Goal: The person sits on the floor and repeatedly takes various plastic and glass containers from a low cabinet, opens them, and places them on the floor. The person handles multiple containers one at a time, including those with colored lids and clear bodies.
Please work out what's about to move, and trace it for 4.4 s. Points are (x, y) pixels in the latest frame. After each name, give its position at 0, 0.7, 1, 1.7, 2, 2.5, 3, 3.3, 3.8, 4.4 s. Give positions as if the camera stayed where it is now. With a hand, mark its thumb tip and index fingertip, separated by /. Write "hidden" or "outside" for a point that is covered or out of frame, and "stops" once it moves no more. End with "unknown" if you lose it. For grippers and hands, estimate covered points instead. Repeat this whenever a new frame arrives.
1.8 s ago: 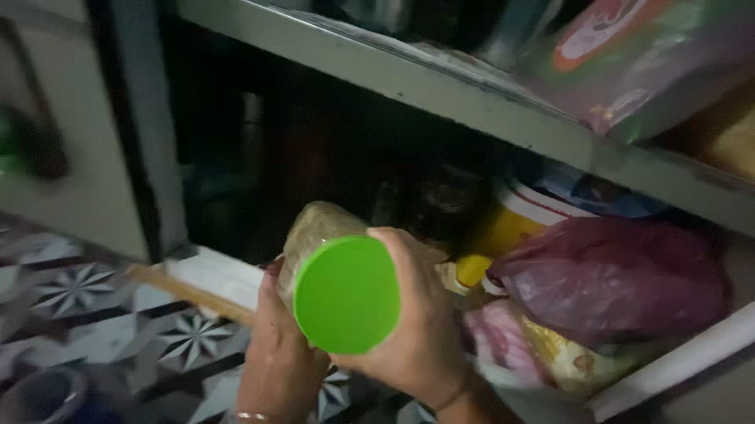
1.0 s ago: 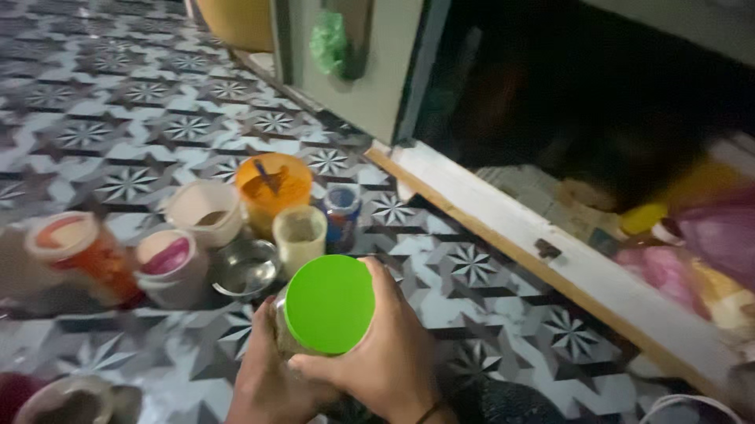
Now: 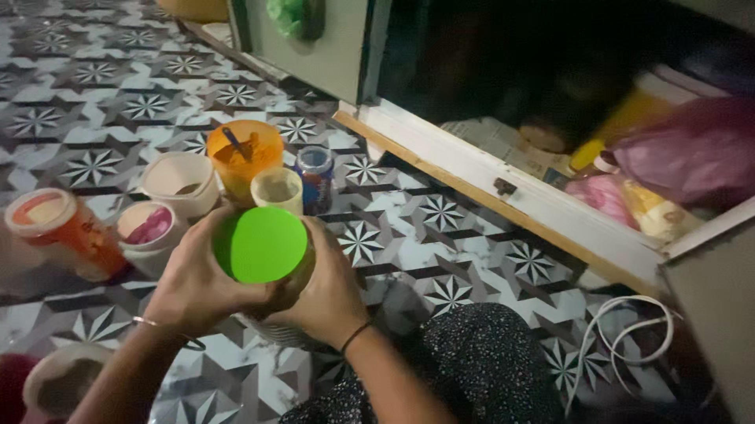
green plastic lid: (262, 244) (276, 243) (267, 236) (277, 239) (269, 239) (278, 241) (276, 239) (266, 234) (137, 238) outside
ribbed clear jar of seeds: (278, 304) (292, 290) (286, 293) (291, 292) (285, 296) (292, 295) (288, 296) (288, 292) (243, 294) (243, 294)
left hand: (281, 285)/(262, 217) (271, 289)/(259, 207) (294, 271)/(229, 212) (299, 284)/(252, 189) (296, 277)/(231, 205) (303, 286)/(256, 194) (296, 271)/(254, 208) (295, 263)/(248, 214) (49, 211)/(161, 236) outside
right hand: (258, 308)/(301, 217) (256, 307)/(326, 224) (280, 269)/(322, 215) (260, 289)/(322, 222) (268, 277)/(318, 219) (257, 286)/(315, 221) (253, 297)/(316, 219) (267, 296)/(309, 195) (166, 240)/(165, 178) (20, 365)/(25, 333)

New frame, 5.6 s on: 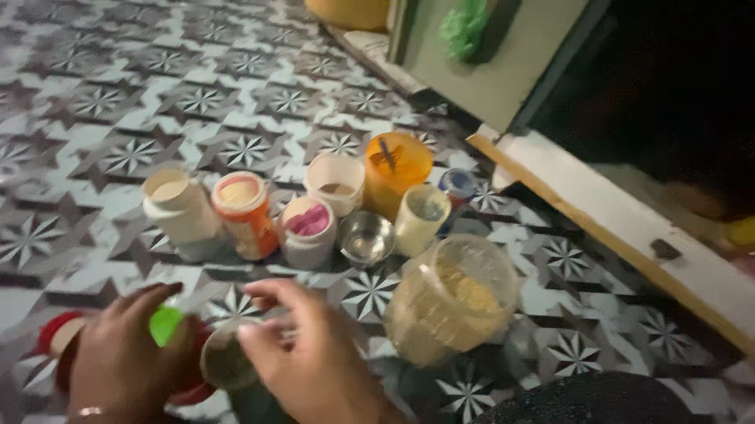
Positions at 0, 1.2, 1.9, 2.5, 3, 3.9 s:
ribbed clear jar of seeds: (451, 299) (516, 223) (517, 198) (516, 187) (531, 182) (531, 182)
left hand: (192, 321)/(173, 286) (498, 273)/(453, 197) (502, 238)/(466, 171) (495, 232)/(465, 164) (415, 193)/(419, 170) (715, 192)/(693, 166)
right hand: (250, 333)/(254, 296) (501, 261)/(529, 247) (504, 223)/(530, 206) (500, 214)/(526, 198) (533, 221)/(548, 182) (730, 167)/outside

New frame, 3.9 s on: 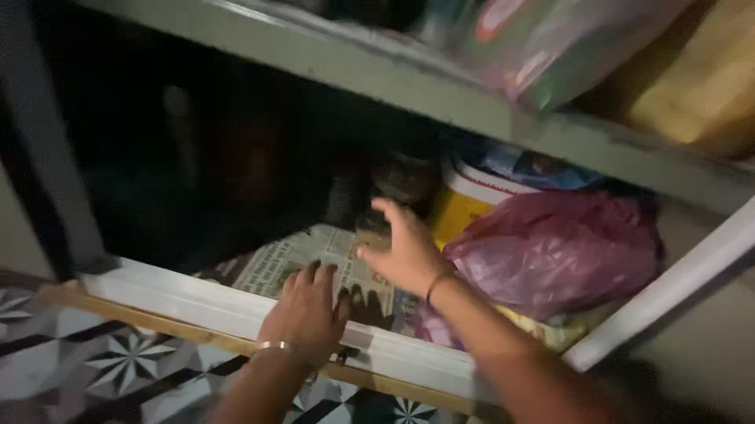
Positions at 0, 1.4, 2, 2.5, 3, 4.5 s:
clear jar of brown powder: (399, 188) (380, 203) (348, 221) (353, 258) (269, 414) outside
translucent white lid: hidden hidden (367, 214) (367, 316) outside hidden
left hand: (354, 294)/(328, 262) (335, 276)/(312, 240) (350, 294)/(312, 230) (368, 358)/(295, 267) outside unknown
right hand: (359, 249)/(375, 200) (361, 150)/(378, 127) (349, 255)/(393, 163) (357, 379)/(392, 239) outside unknown

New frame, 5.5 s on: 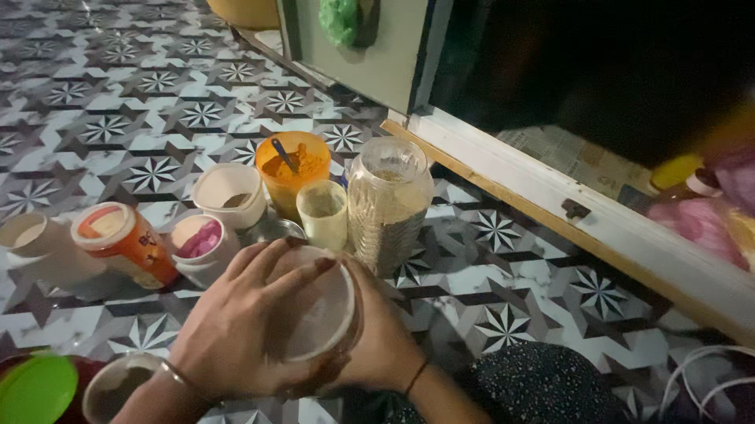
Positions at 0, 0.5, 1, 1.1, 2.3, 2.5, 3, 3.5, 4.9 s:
clear jar of brown powder: (319, 347) (296, 330) (303, 345) (302, 349) (298, 353) (296, 349) (288, 351) (303, 350) (292, 346)
translucent white lid: (302, 304) (284, 284) (292, 295) (287, 297) (275, 306) (283, 299) (271, 302) (281, 295) (293, 298)
left hand: (326, 360)/(322, 258) (335, 317)/(288, 249) (285, 353)/(279, 274) (279, 362)/(268, 276) (287, 379)/(292, 253) (304, 353)/(278, 253) (265, 385)/(226, 263) (290, 363)/(258, 254) (295, 370)/(313, 249)
right hand: (306, 378)/(338, 252) (301, 311)/(324, 262) (292, 377)/(349, 256) (298, 383)/(343, 256) (279, 407)/(327, 267) (272, 397)/(340, 267) (271, 397)/(339, 269) (268, 402)/(322, 267) (267, 399)/(335, 265)

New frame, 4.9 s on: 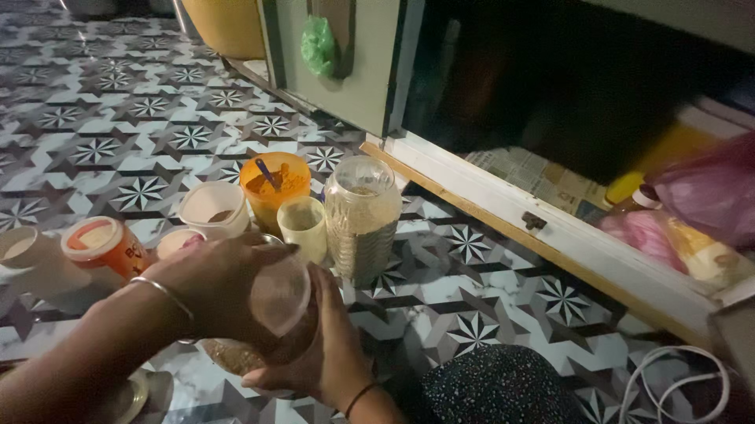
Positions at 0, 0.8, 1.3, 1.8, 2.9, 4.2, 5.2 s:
clear jar of brown powder: (274, 339) (279, 337) (269, 338) (249, 333) (249, 333) (258, 321) (68, 312)
translucent white lid: (274, 291) (280, 294) (258, 291) (176, 270) outside outside outside
left hand: (274, 354)/(293, 249) (272, 359)/(308, 252) (258, 359)/(286, 235) (199, 326)/(222, 235) outside (240, 388)/(204, 293) (114, 332)/(24, 289)
right hand: (247, 381)/(314, 264) (255, 379)/(324, 260) (241, 381)/(302, 261) (256, 286)/(264, 223) (24, 423)/(28, 400) (247, 358)/(299, 268) (75, 353)/(120, 286)

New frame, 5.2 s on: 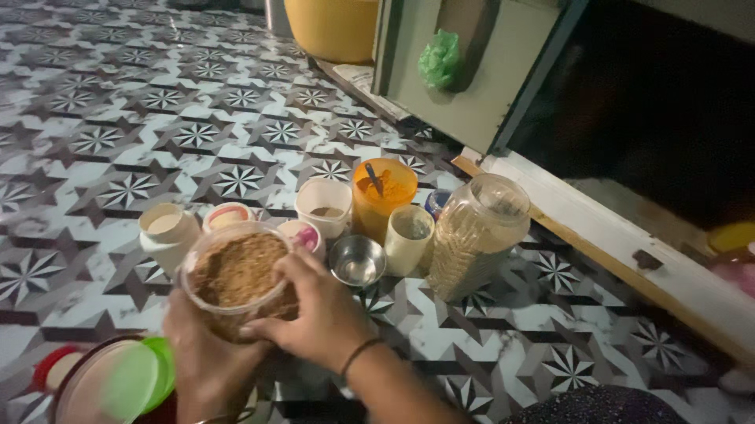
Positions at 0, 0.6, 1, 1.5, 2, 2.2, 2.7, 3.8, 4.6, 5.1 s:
clear jar of brown powder: (239, 292) (220, 276) (232, 271) hidden hidden hidden hidden hidden hidden hidden
small clear jar with red lid: hidden hidden hidden hidden hidden hidden hidden hidden (675, 145) (728, 201)
left hand: (272, 317)/(210, 265) (250, 313)/(191, 262) (251, 299)/(209, 263) (448, 243)/(449, 219) (644, 271)/(626, 202) (643, 251)/(638, 195) (639, 200)/(626, 164) (566, 191)/(547, 157) (614, 188)/(597, 134) (653, 265)/(626, 184)
right hand: (245, 333)/(279, 274) (220, 317)/(254, 260) (282, 318)/(279, 249) (504, 289)/(499, 233) (685, 249)/(660, 244) (701, 227)/(674, 213) (657, 172)/(669, 158) (593, 81)/(595, 97) (651, 172)/(730, 120) (715, 233)/outside

